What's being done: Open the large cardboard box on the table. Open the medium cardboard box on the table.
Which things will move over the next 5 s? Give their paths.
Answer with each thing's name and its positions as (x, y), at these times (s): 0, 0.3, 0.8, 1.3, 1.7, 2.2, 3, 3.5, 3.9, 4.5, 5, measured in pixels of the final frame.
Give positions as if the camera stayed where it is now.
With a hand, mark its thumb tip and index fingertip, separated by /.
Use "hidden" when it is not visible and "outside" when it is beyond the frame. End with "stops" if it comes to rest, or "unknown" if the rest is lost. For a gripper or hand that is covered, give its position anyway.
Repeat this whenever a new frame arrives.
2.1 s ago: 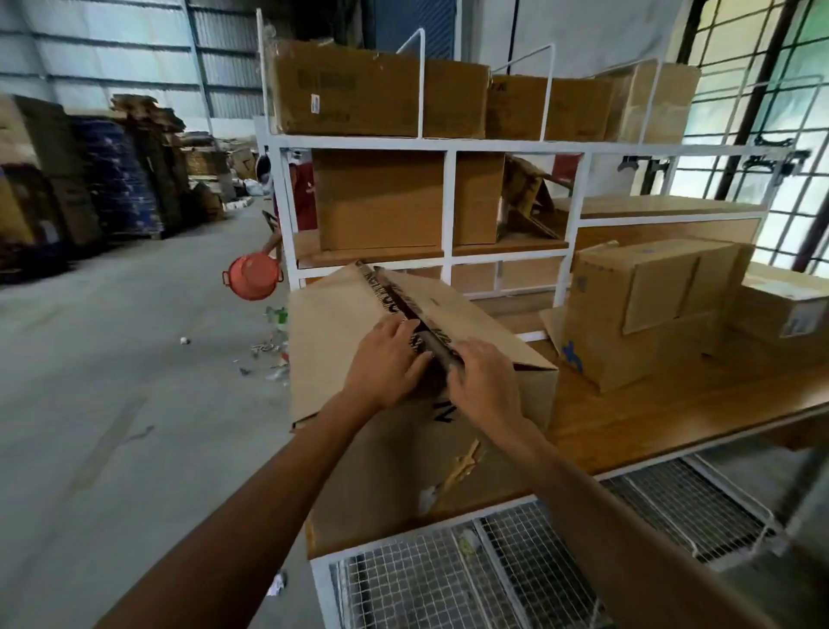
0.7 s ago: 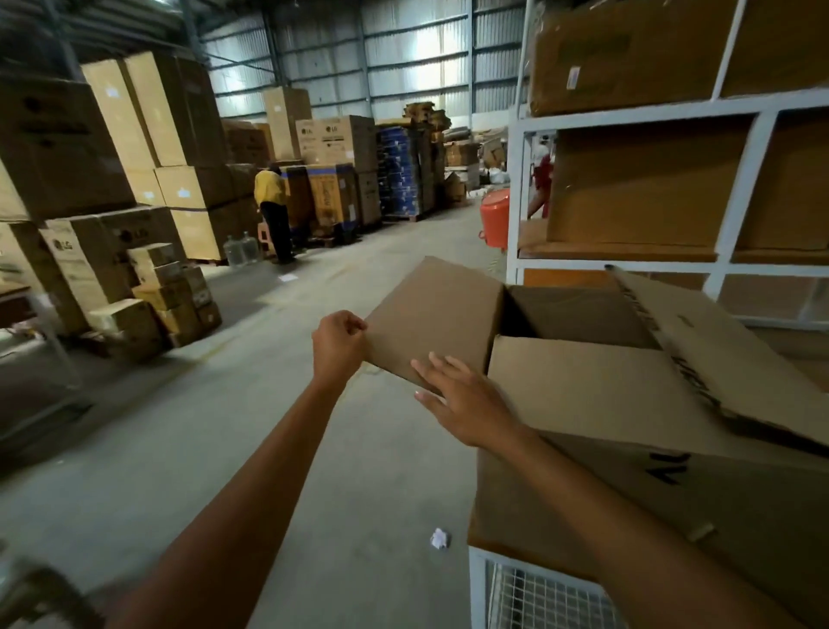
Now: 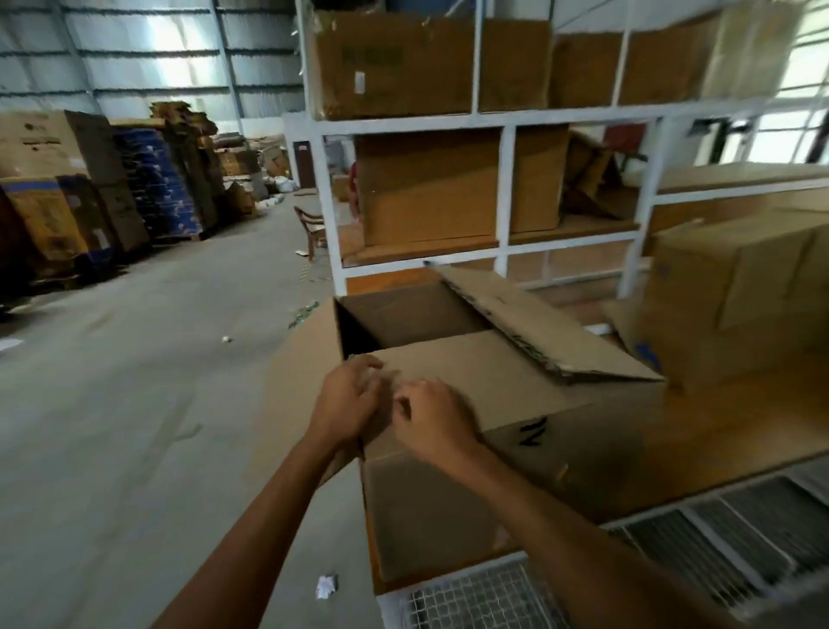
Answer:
large cardboard box: (466, 409) (457, 423) (451, 389) (429, 405) (408, 424) (445, 414) (461, 414) (442, 416) (423, 431) (493, 359) (493, 359)
left hand: (378, 367)/(385, 371) (481, 373)/(473, 372) (602, 364)/(588, 370) (561, 346)/(534, 350) (564, 346)/(535, 349) (615, 244)/(601, 254) (646, 460)/(576, 434) (610, 423)/(556, 446) (645, 413)/(611, 427) outside/(825, 448) (802, 347)/(784, 329)
right hand: (393, 401)/(393, 405) (502, 382)/(497, 375) (620, 333)/(615, 320) (616, 349)/(615, 329) (625, 366)/(619, 347) (672, 327)/(672, 302) (764, 470)/(732, 454) (661, 453)/(639, 395) (660, 453)/(647, 386) outside outside

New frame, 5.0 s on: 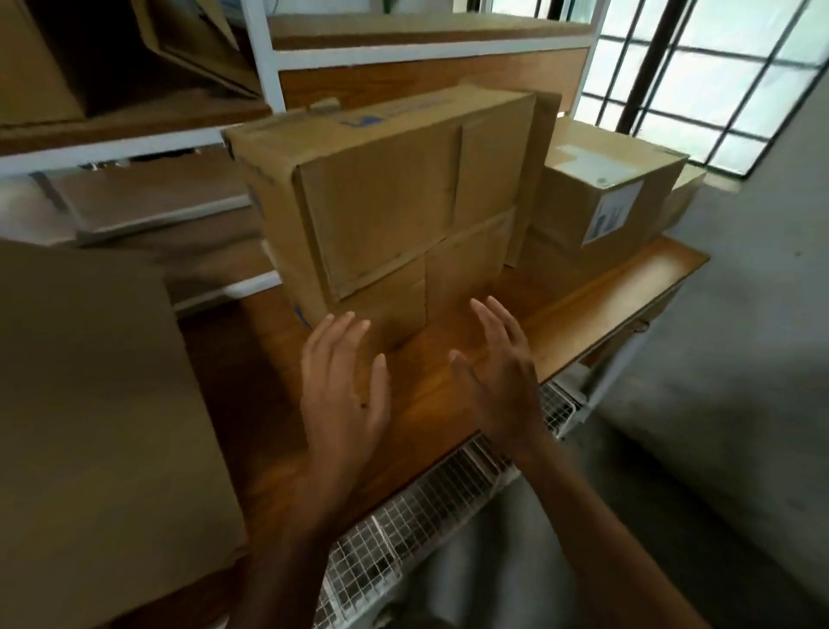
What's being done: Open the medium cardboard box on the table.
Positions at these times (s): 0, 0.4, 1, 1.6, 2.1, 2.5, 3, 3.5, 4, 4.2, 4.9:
medium Flipkart cardboard box: (395, 214) (395, 214) (414, 205) (440, 213) (503, 248) (514, 314) (485, 336) (516, 338) (474, 331) (482, 328) (465, 334)
left hand: (376, 356)/(361, 323) (373, 225)/(368, 215) (345, 116)/(319, 115) (328, 128)/(278, 113) (388, 178)/(363, 184) (419, 283)/(386, 275) (441, 424)/(410, 396) (407, 340)/(392, 331) (176, 439)/(168, 408) (265, 472)/(259, 475) (389, 320)/(365, 328)
right hand: (451, 349)/(475, 297) (436, 231)/(448, 181) (405, 109)/(394, 119) (453, 146)/(436, 130) (507, 216)/(505, 174) (525, 322)/(543, 252) (532, 397)/(509, 362) (408, 362)/(392, 347) (300, 450)/(282, 392) (310, 457)/(297, 428) (459, 369)/(457, 366)

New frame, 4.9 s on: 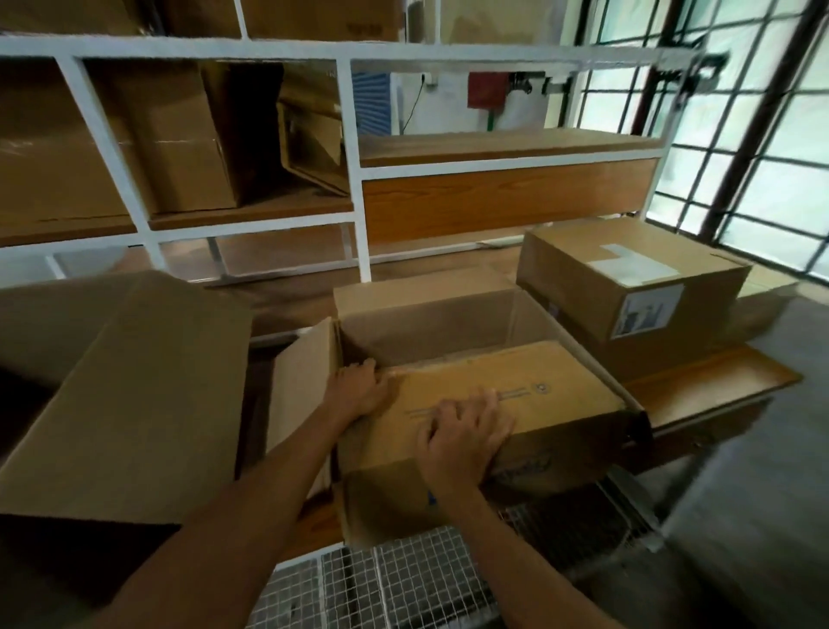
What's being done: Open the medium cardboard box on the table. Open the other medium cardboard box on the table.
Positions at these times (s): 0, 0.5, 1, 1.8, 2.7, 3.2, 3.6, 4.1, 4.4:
medium Flipkart cardboard box: (473, 402) (466, 399) (460, 402) (441, 403) (373, 409) (362, 412) stops
left hand: (390, 371)/(374, 376) (372, 320)/(376, 332) (475, 411)/(476, 409) (438, 480)/(423, 464) (395, 477)/(364, 468) (488, 454)/(465, 411) (606, 441)/(579, 401) (732, 404)/(703, 370) (716, 354)/(689, 329)
right hand: (431, 423)/(438, 423) (431, 400)/(465, 344) (518, 419)/(528, 406) (568, 456)/(543, 418) (464, 457)/(450, 420) (496, 463)/(506, 415) (648, 464)/(659, 427) (769, 410)/(772, 380) (751, 364)/(755, 337)

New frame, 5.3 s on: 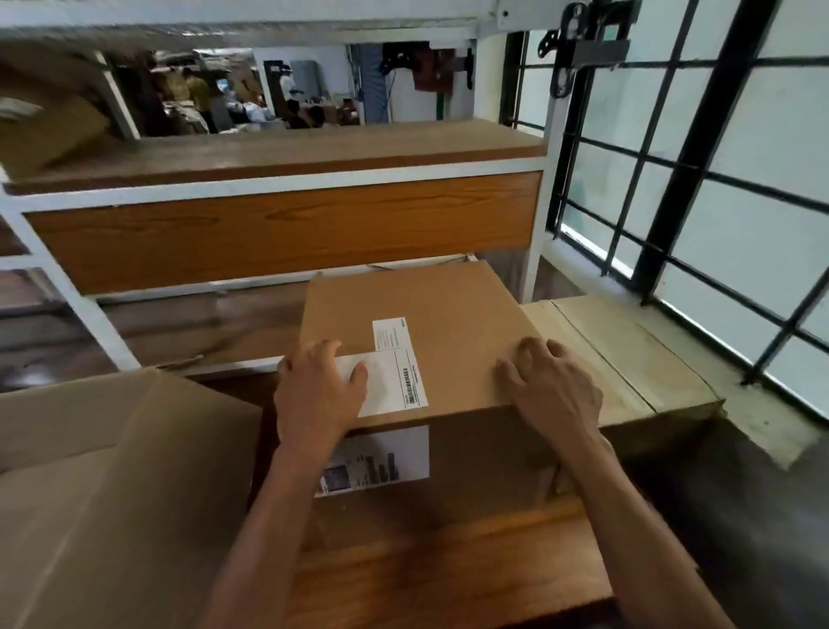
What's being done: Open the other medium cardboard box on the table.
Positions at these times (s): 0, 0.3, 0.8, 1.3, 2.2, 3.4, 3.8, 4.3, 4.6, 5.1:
medium cardboard box with white labels: (421, 396) (421, 389) (370, 401) (297, 427) (381, 417) (367, 415) (366, 400) (343, 424) (346, 414) (344, 426)
left hand: (363, 361)/(338, 344) (363, 355)/(327, 346) (273, 366)/(266, 386) (162, 361)/(212, 371) (267, 340)/(275, 332) (208, 375)/(228, 390) (281, 295)/(279, 310) (258, 267)/(290, 291) (338, 466)/(355, 396) (376, 412)/(371, 404)
right hand: (503, 357)/(526, 346) (527, 358)/(546, 335) (444, 315)/(454, 303) (188, 301)/(197, 278) (314, 319)/(314, 309) (206, 355)/(201, 357) (322, 335)/(337, 289) (312, 237)/(338, 278) (364, 418)/(370, 385) (367, 346)/(380, 346)

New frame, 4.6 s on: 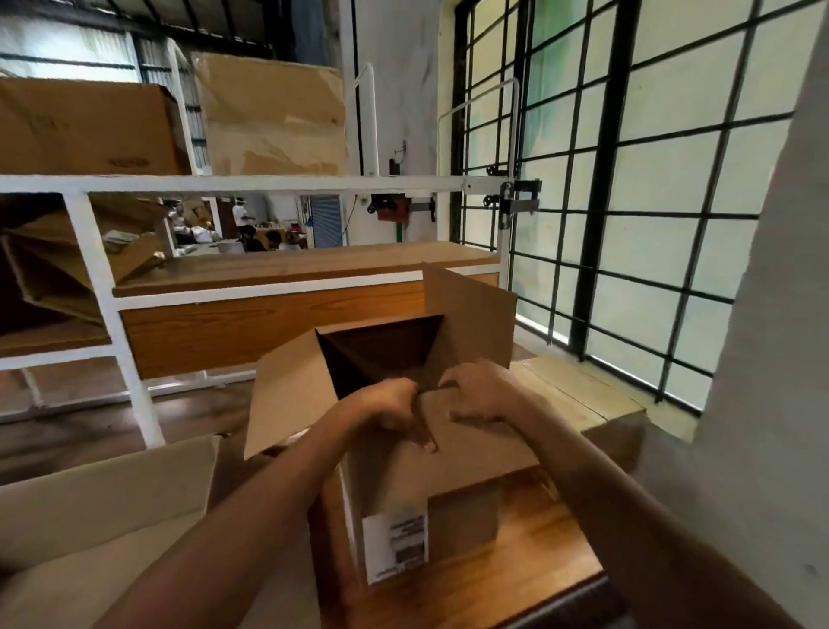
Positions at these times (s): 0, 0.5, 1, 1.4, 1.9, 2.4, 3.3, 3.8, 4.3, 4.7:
medium cardboard box with white labels: (408, 434) (411, 443) (401, 424) (380, 421) (368, 412) (359, 407) (370, 439) (397, 463) (376, 452) (366, 448)
left hand: (431, 445)/(426, 408) (454, 403)/(443, 407) (474, 379)/(473, 378) (422, 326)/(410, 319) (385, 346)/(378, 304) (369, 350)/(372, 302) (349, 366)/(341, 348) (316, 363)/(322, 361) (328, 376)/(318, 352) (384, 391)/(363, 382)
right hand: (444, 411)/(440, 395) (444, 364)/(449, 366) (481, 379)/(483, 376) (450, 352)/(440, 324) (455, 354)/(441, 319) (455, 358)/(431, 319) (436, 341)/(421, 326) (466, 363)/(462, 347) (466, 385)/(457, 386) (456, 396)/(457, 379)

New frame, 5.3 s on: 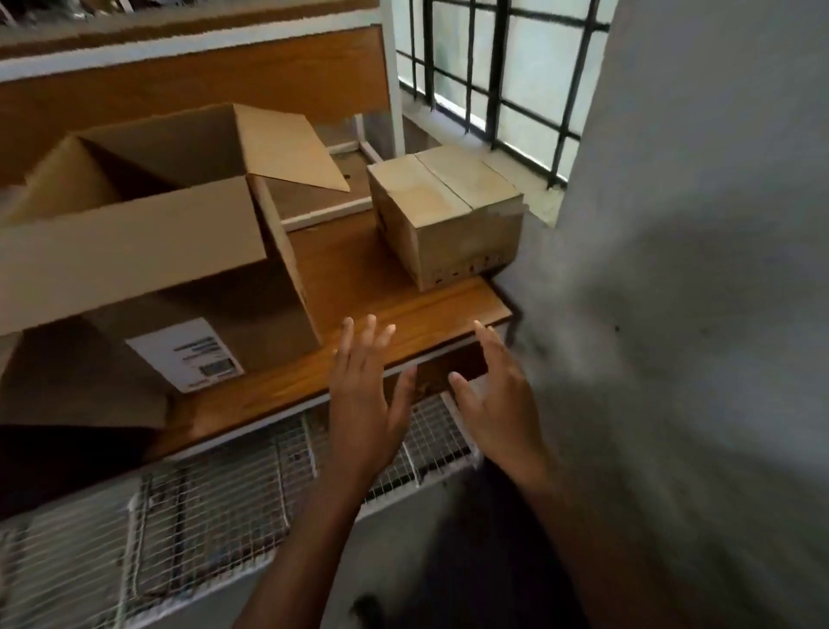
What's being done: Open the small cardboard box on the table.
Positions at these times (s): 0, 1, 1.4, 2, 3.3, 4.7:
small cardboard box: (447, 214) (447, 214) (445, 211) (438, 212) (401, 230) (422, 237)
left hand: (412, 365)/(392, 329) (428, 203)/(413, 188) (426, 208)/(411, 196) (396, 246)/(390, 242) (326, 248)/(335, 249) (416, 227)/(395, 205)
right hand: (451, 372)/(477, 319) (484, 197)/(496, 177) (489, 190)/(505, 179) (463, 155)/(458, 152) (361, 192)/(361, 183) (420, 216)/(419, 228)

